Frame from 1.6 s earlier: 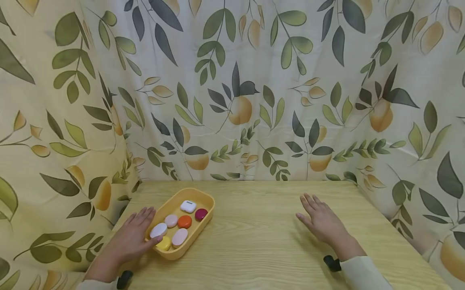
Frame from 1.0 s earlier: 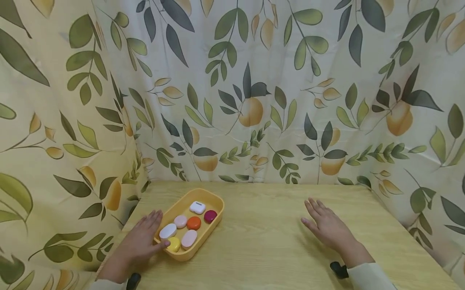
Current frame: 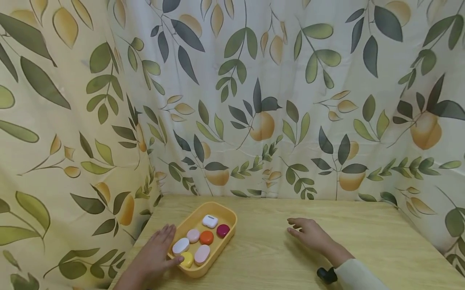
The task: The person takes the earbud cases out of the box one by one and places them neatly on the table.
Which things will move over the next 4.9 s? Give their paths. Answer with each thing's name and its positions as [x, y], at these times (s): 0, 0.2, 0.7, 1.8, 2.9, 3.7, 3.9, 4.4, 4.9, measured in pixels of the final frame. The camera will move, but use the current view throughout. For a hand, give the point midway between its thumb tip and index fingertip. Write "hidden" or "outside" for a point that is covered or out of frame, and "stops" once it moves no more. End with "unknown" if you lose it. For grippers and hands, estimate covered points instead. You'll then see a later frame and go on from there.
right hand: [295, 224] [289, 223] [272, 216] [236, 207] [221, 214] [216, 219] [214, 221] [213, 222] [212, 225]

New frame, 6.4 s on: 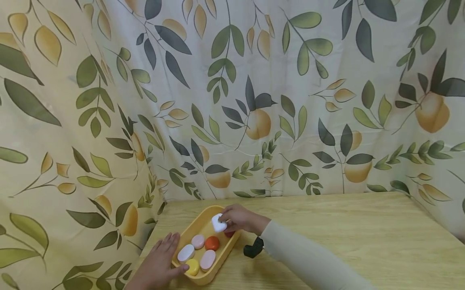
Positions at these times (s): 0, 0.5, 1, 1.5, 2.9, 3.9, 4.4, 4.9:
white rectangular earbud case: [219, 222] [228, 219] [242, 216] [252, 219] [272, 227] stops
right hand: [226, 218] [235, 216] [250, 213] [260, 215] [280, 224] stops

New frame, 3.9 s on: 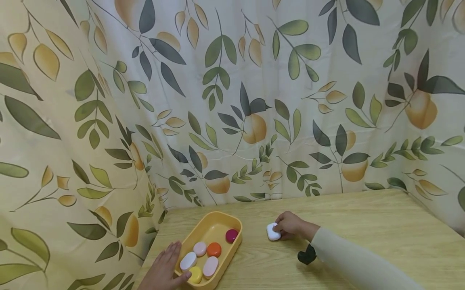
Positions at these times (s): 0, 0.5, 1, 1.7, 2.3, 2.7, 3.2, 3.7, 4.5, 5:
right hand: [282, 229] [283, 230] [282, 227] [274, 216] [252, 217] [242, 218] [237, 218] [232, 221] [223, 229] [223, 234]

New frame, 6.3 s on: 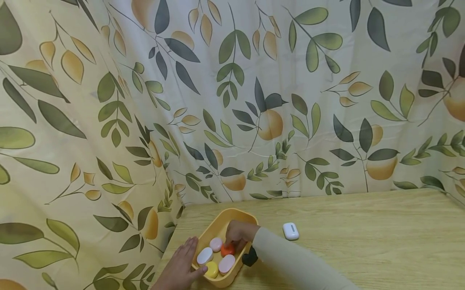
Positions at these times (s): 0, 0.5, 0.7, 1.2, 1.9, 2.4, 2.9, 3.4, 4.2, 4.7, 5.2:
orange round earbud case: [228, 249] [227, 250] [227, 250] [228, 251] [227, 251] [226, 249] [226, 248] [228, 245] [228, 243] [230, 241] [232, 239]
right hand: [235, 244] [234, 246] [234, 246] [234, 248] [234, 246] [234, 245] [234, 243] [235, 240] [235, 238] [237, 237] [240, 235]

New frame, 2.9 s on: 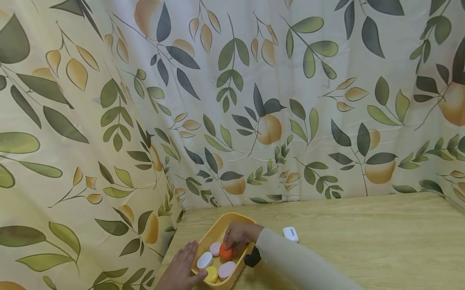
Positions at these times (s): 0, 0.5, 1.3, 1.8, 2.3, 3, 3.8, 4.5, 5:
orange round earbud case: [226, 252] [227, 248] [227, 247] [230, 244] [232, 243] [237, 241] [241, 240] [252, 239] [262, 236]
right hand: [233, 247] [234, 244] [235, 242] [237, 241] [239, 239] [244, 236] [249, 235] [260, 234] [270, 231]

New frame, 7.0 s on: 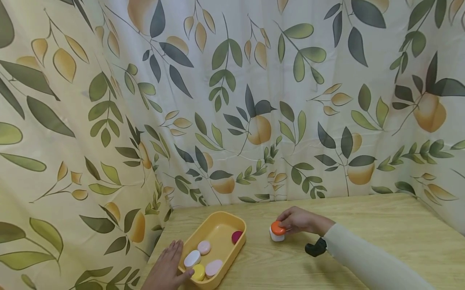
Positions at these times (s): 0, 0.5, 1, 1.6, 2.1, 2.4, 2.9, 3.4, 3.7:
orange round earbud case: [278, 228] [284, 227] [288, 230] stops
right hand: [285, 224] [290, 224] [296, 226] [300, 229] stops

